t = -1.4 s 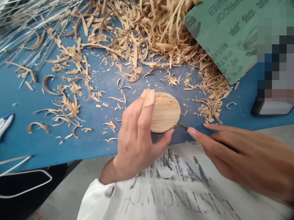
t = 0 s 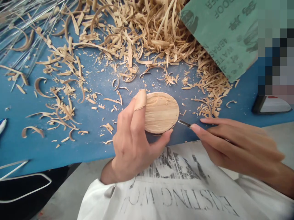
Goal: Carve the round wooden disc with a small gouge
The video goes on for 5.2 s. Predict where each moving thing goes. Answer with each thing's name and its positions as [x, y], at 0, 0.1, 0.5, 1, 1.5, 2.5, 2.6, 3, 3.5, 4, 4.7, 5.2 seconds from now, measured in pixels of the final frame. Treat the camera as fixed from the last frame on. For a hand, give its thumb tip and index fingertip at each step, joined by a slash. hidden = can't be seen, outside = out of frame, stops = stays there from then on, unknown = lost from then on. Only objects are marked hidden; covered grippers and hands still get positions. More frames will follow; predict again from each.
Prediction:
small wood-handled gouge: [203, 132] [202, 134] [203, 135] [203, 139] [196, 131] [203, 139] [203, 139] [201, 129] [205, 131] [204, 131] [205, 132] [201, 125]
left hand: [169, 126]/[150, 89] [169, 127]/[149, 89] [169, 129]/[146, 94] [169, 129]/[149, 92] [170, 128]/[147, 93] [174, 128]/[143, 92] [172, 127]/[147, 92] [172, 127]/[147, 94] [168, 126]/[144, 92] stops
right hand: [201, 132]/[191, 131] [200, 137]/[189, 132] [208, 143]/[189, 131] [205, 149]/[188, 133] [191, 133]/[186, 131] [206, 151]/[188, 133] [203, 150]/[185, 135] [199, 131]/[185, 128] [190, 149]/[187, 131] [209, 140]/[188, 130] [210, 142]/[187, 131] [197, 136]/[185, 128]

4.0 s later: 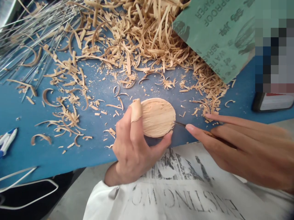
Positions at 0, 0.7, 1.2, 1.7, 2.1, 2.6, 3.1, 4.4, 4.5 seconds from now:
small wood-handled gouge: [204, 132] [205, 133] [200, 125] [205, 133] [203, 130] [204, 131] [204, 132] [202, 130] [202, 130]
right hand: [210, 140]/[188, 131] [211, 142]/[187, 132] [198, 137]/[185, 129] [209, 139]/[189, 133] [209, 140]/[190, 130] [210, 138]/[185, 128] [213, 141]/[188, 131] [208, 137]/[186, 132] [208, 136]/[186, 131]

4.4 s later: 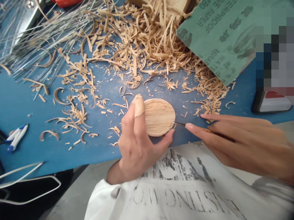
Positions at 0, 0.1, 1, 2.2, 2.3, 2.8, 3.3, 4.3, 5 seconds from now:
small wood-handled gouge: [203, 130] [203, 130] [201, 133] [204, 132] [202, 131] [201, 132] [201, 136] [203, 134] [201, 135]
right hand: [209, 136]/[187, 131] [209, 136]/[188, 131] [212, 141]/[187, 130] [208, 135]/[188, 133] [206, 134]/[188, 132] [204, 135]/[186, 132] [209, 146]/[186, 133] [207, 140]/[186, 131] [209, 143]/[185, 131]

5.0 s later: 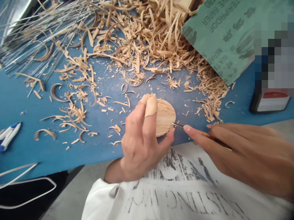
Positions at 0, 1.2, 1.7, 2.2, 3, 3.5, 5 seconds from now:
small wood-handled gouge: [202, 134] [204, 129] [203, 130] [202, 133] [196, 128] [200, 130] [190, 144]
left hand: [171, 125]/[158, 96] [172, 126]/[153, 101] [172, 126]/[155, 99] [171, 126]/[160, 99] [166, 124]/[146, 98] [167, 125]/[145, 98] [171, 126]/[143, 97]
right hand: [210, 141]/[187, 130] [204, 130]/[191, 129] [205, 133]/[188, 130] [208, 141]/[187, 130] [198, 132]/[186, 134] [199, 134]/[186, 129] [190, 147]/[175, 141]

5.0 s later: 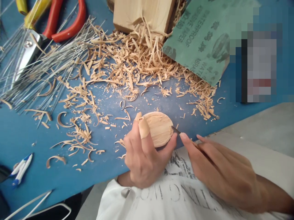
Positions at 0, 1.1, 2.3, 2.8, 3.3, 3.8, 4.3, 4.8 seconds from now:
small wood-handled gouge: [194, 144] hidden [200, 127] [198, 130] [198, 132] [198, 131] [196, 132] hidden
left hand: [172, 130]/[141, 114] [177, 132]/[148, 116] [172, 131]/[142, 117] [174, 130]/[141, 117] [172, 129]/[140, 117] [172, 130]/[141, 116] [174, 130]/[144, 113] [175, 129]/[143, 112]

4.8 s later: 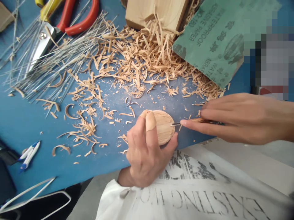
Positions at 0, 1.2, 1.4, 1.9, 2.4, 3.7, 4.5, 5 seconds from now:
small wood-handled gouge: hidden [203, 129] [201, 130] [199, 138] [199, 138] [198, 123] [201, 134] [200, 138]

